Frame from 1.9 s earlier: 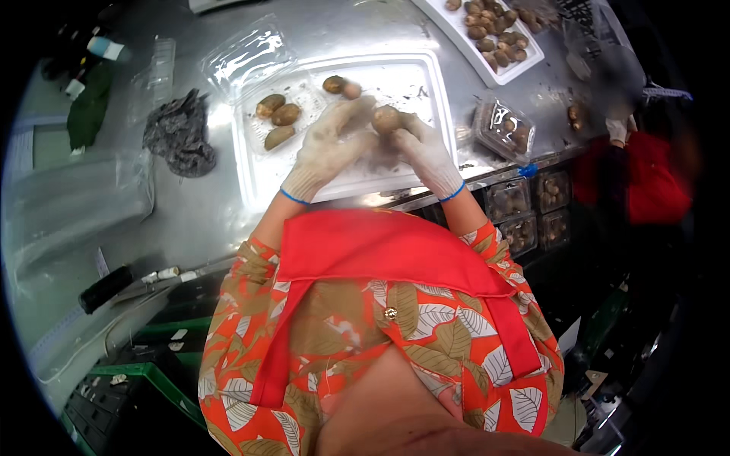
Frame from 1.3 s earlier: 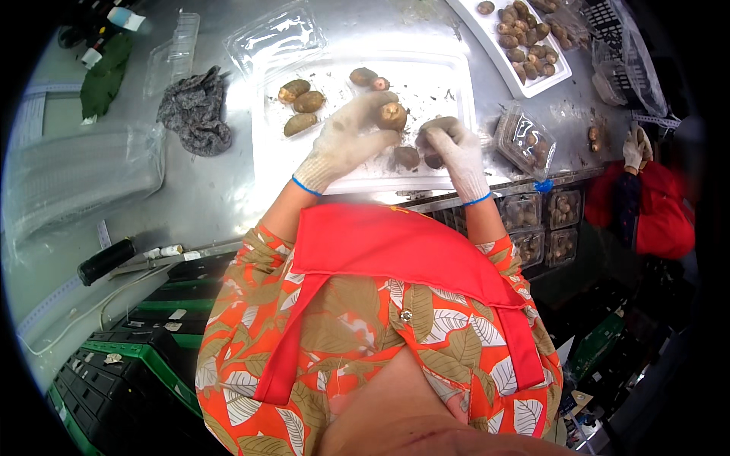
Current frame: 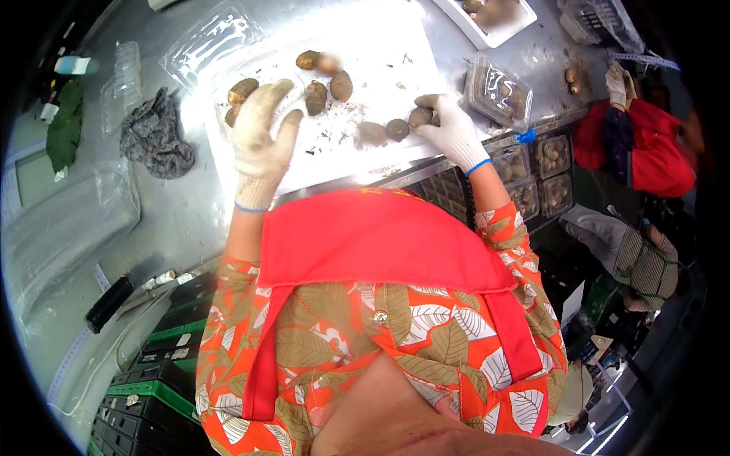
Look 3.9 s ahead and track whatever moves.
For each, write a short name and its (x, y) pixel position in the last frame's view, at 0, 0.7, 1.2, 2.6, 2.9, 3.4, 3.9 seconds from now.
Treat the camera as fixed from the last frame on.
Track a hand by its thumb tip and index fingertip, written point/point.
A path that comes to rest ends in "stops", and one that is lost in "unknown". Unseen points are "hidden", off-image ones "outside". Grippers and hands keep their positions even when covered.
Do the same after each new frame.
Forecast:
small oval brown taro: (420, 119) (391, 122) (381, 116) (369, 119) (370, 118) (383, 123) (373, 114)
left hand: (293, 112)/(287, 85) (383, 136)/(393, 97) (382, 126)/(383, 97) (359, 96)/(360, 98) (362, 105)/(367, 93) (344, 96)/(347, 109) (366, 126)/(368, 105)
right hand: (421, 124)/(422, 101) (406, 101)/(390, 112) (389, 110)/(377, 104) (369, 137)/(373, 109) (375, 133)/(379, 105) (372, 139)/(382, 107) (379, 124)/(374, 100)

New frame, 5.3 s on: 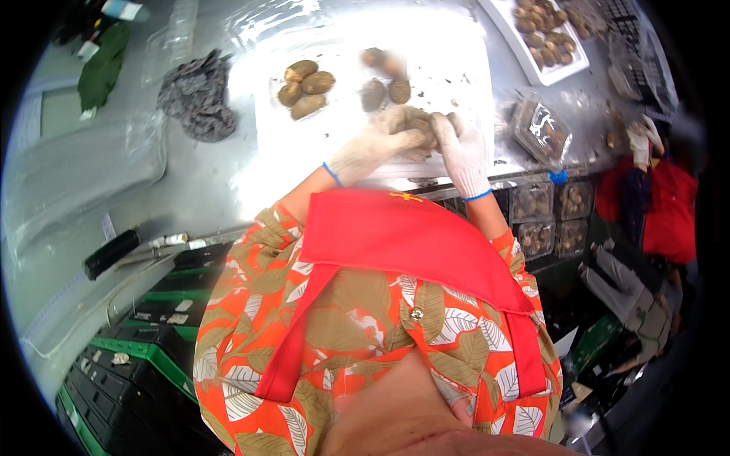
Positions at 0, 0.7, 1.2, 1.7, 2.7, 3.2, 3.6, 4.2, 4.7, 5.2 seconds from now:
small oval brown taro: (417, 128) (336, 67) stops
oblong brown taro: hidden (418, 141) (431, 123) (428, 112) (404, 123) (348, 84) (337, 87) (336, 85) hidden hidden
large round brown taro: hidden hidden hidden hidden outside outside outside outside (362, 40) (378, 59)
left hand: (427, 135)/(432, 124) (330, 83)/(329, 59) (385, 117)/(386, 111) (413, 137)/(409, 95) (408, 140)/(407, 117) (354, 100)/(344, 73) (341, 97)/(334, 86) (327, 87)/(309, 61) (351, 51)/(351, 34) (362, 70)/(362, 45)
right hand: (434, 115)/(433, 132) (425, 136)/(433, 126) (446, 121)/(429, 103) (451, 110)/(423, 105) (419, 128)/(420, 116) (429, 104)/(428, 96) (399, 1)/outside outside (368, 60)/(386, 25) (389, 78)/(403, 46)

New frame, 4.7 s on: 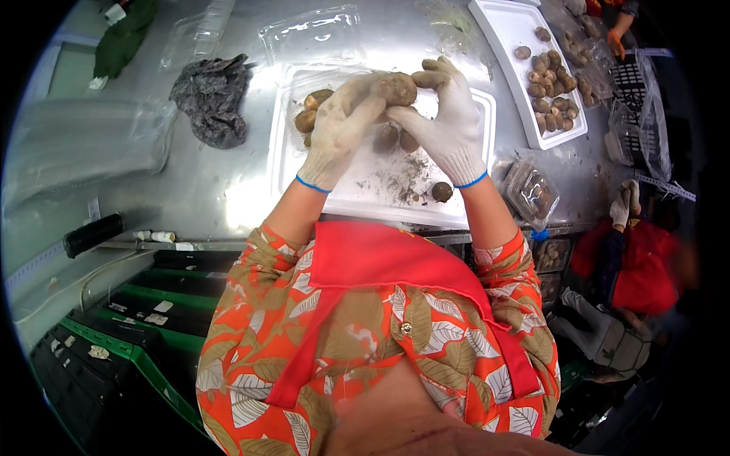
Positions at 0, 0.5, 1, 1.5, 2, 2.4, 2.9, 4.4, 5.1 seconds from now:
large round brown taro: (396, 90) (406, 112) (413, 133) (414, 135) (417, 134) (430, 138) (444, 144) (442, 232) (471, 147)
left hand: (382, 97)/(383, 78) (387, 117)/(391, 91) (396, 124)/(401, 110) (398, 124)/(404, 114) (397, 129)/(403, 115) (408, 135)/(412, 115) (405, 127)/(409, 115) (342, 130)/(348, 113) (343, 134)/(353, 116)
right hand: (395, 110)/(419, 79) (412, 132)/(428, 101) (403, 155)/(416, 108) (401, 156)/(418, 108) (402, 152)/(415, 112) (410, 156)/(420, 111) (425, 154)/(428, 119) (430, 232)/(435, 221) (447, 154)/(461, 129)

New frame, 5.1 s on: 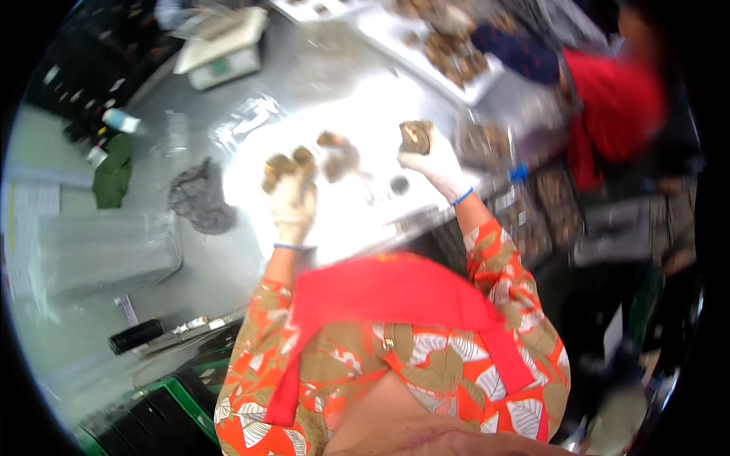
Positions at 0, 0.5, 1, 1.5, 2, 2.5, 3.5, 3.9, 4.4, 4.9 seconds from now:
large round brown taro: (415, 137) (322, 3) (328, 8) (319, 12) (336, 121) (366, 136) (347, 134) (347, 135) (353, 138) (373, 139)
right hand: (400, 156)/(405, 128) (314, 20)/(328, 15) (317, 25)/(332, 19) (312, 36)/(325, 11) (356, 109)/(338, 106) (389, 106)/(361, 127) (353, 152)/(351, 118) (351, 150)/(349, 122) (381, 124)/(354, 126) (392, 118)/(367, 127)

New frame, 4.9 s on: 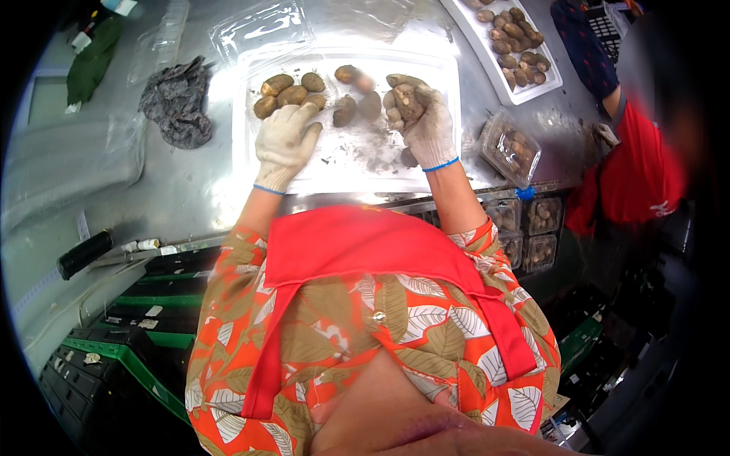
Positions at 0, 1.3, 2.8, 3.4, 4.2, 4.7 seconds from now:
large round brown taro: (408, 101) (408, 121) (300, 72) stops
left hand: (317, 126)/(315, 109) (316, 126)/(315, 109) (291, 123)/(292, 117) (289, 98)/(285, 84) (304, 68)/(295, 83) (304, 66)/(290, 85)
right hand: (422, 82)/(391, 79) (433, 90)/(395, 97) (368, 85)/(362, 80) (404, 145)/(411, 127) (412, 137)/(411, 129) (406, 137)/(405, 132)

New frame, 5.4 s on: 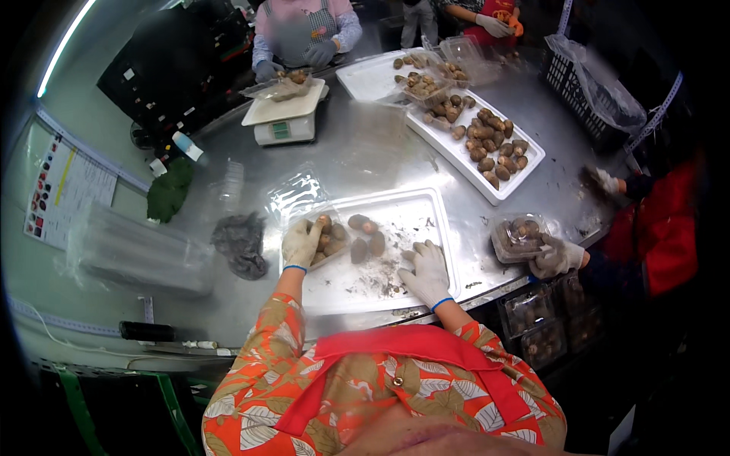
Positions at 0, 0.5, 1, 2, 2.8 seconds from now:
left hand: (322, 219)/(313, 229) (322, 219)/(311, 229) (322, 220)/(312, 229) (354, 259)/(360, 254) (381, 270)/(383, 261)
right hand: (400, 271)/(405, 253) (401, 271)/(405, 259) (402, 276)/(405, 257) (405, 276)/(407, 256) (429, 237)/(416, 234)

